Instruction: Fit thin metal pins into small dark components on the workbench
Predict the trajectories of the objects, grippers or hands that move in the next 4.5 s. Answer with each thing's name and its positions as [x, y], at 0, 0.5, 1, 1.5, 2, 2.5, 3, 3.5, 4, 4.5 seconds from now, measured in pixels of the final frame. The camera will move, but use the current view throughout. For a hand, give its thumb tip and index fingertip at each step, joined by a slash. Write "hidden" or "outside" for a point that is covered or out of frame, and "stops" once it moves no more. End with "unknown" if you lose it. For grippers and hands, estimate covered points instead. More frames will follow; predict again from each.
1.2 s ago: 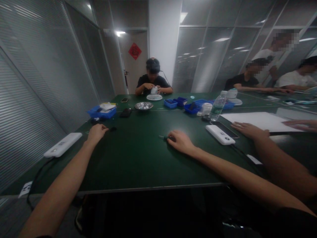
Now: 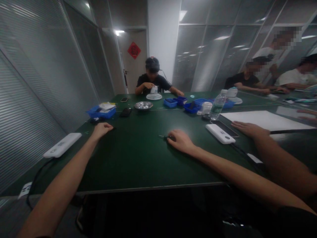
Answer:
small dark-handled screwdriver: [167, 137] [167, 137] [163, 142] [162, 143] [161, 143] [159, 144] [159, 143] [164, 141] [167, 139] [166, 139]
small black plastic component: [112, 128] [113, 128] [148, 140] [148, 142] [149, 142] [150, 143] [152, 144] [150, 144] [138, 135] [112, 127]
left hand: [112, 129]/[112, 128] [113, 128]/[113, 128] [148, 141]/[148, 140] [149, 144]/[152, 142] [149, 143]/[152, 143] [150, 144]/[154, 144] [151, 145]/[154, 144] [151, 146]/[154, 139] [136, 136]/[138, 135] [113, 128]/[112, 128]
right hand: [169, 140]/[169, 138] [169, 140]/[169, 138] [165, 145]/[163, 141] [164, 147]/[162, 143] [164, 148]/[160, 143] [162, 148]/[159, 144] [160, 148]/[158, 144] [163, 144]/[164, 141] [166, 141]/[168, 140] [166, 141]/[168, 140]

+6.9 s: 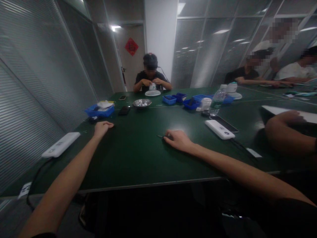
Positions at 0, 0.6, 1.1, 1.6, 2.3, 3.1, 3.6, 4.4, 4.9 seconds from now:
small dark-handled screwdriver: [165, 136] [166, 137] [166, 137] [166, 137] [165, 139] [164, 141] [162, 141] [161, 143] [164, 137]
small black plastic component: [112, 126] [112, 126] [112, 126] [112, 126] [136, 133] [150, 140] stops
left hand: [112, 126]/[112, 125] [112, 126]/[113, 126] [111, 127]/[112, 125] [111, 127]/[112, 126] [136, 134]/[137, 134] [150, 141]/[152, 140] [150, 141]/[152, 141] [150, 143]/[154, 140] [150, 144]/[155, 134]
right hand: [165, 138]/[167, 137] [165, 139]/[167, 137] [166, 139]/[167, 137] [166, 139]/[167, 137] [165, 142]/[165, 138] [163, 145]/[162, 140] [164, 145]/[162, 140] [163, 148]/[162, 145] [163, 140]/[163, 136]

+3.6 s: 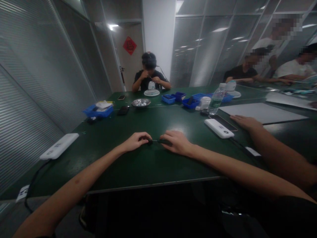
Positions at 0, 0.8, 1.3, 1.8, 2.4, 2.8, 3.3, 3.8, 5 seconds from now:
small dark-handled screwdriver: [161, 141] [160, 143] [163, 137] [166, 127] stops
small black plastic component: [149, 141] [150, 142] [149, 141] [150, 141] [132, 129] [116, 125] [108, 127] stops
left hand: [149, 141]/[151, 141] [150, 143]/[153, 140] [149, 144]/[154, 134] [150, 143]/[153, 141] [132, 131]/[133, 129] [116, 128]/[115, 126] [103, 131]/[105, 127] [105, 126]/[104, 125] [109, 127]/[108, 125]
right hand: [163, 145]/[161, 140] [162, 148]/[161, 145] [162, 140]/[162, 136] [167, 131]/[166, 125] [170, 128]/[169, 119] [170, 129]/[168, 118] [168, 133]/[166, 119] stops

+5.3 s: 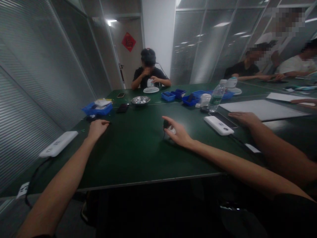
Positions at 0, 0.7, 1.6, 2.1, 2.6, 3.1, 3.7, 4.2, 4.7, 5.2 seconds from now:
small dark-handled screwdriver: [166, 126] [166, 126] [166, 124] [163, 127] [161, 130] [161, 129] [167, 125] stops
small black plastic component: [108, 123] [108, 123] [127, 123] [149, 135] [148, 137] [148, 136] [142, 134] [105, 124] stops
left hand: [108, 125]/[109, 123] [109, 124]/[108, 123] [127, 126]/[127, 123] [150, 138]/[152, 136] [149, 139]/[153, 137] [150, 140]/[152, 135] [141, 135]/[142, 134] [108, 126]/[107, 125] [136, 136]/[137, 135] [138, 138]/[137, 138]
right hand: [167, 131]/[164, 117] [167, 131]/[164, 118] [166, 129]/[166, 118] [167, 129]/[169, 123] [165, 132]/[166, 127] [165, 131]/[164, 126] [168, 126]/[168, 118] [168, 127]/[167, 115] [167, 128]/[165, 119] [167, 128]/[165, 119]

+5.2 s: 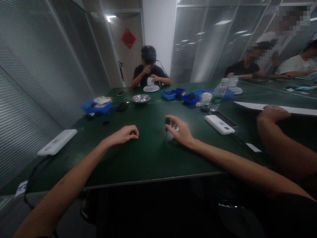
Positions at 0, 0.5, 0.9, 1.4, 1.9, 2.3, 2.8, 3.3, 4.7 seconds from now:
left hand: [138, 137]/[137, 137] [108, 121]/[108, 119] [104, 122]/[104, 120] [105, 120]/[104, 120] [104, 121]/[103, 119] [105, 121]/[104, 119] [107, 122]/[105, 121] [106, 123]/[106, 122] [104, 122]/[107, 122]

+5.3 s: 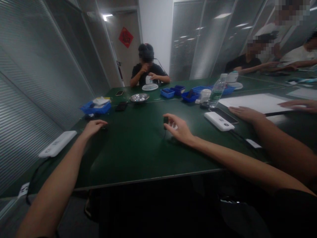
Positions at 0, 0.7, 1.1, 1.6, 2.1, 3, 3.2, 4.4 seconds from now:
small dark-handled screwdriver: [166, 122] [166, 123] [160, 134] [159, 135] [159, 135] [157, 137] [158, 135] [162, 132]
small black plastic component: [104, 126] [105, 127] [145, 135] [146, 137] [147, 136] [149, 138] [147, 137] [105, 123]
left hand: [103, 125]/[107, 124] [111, 128]/[111, 127] [147, 139]/[147, 136] [147, 140]/[147, 138] [146, 138]/[149, 134] [149, 141]/[152, 134] [148, 139]/[151, 132] [104, 124]/[103, 123]
right hand: [166, 126]/[164, 117] [165, 126]/[167, 120] [164, 137]/[158, 133] [162, 139]/[157, 134] [162, 140]/[157, 134] [159, 141]/[155, 137] [159, 139]/[156, 135] [162, 135]/[160, 132]

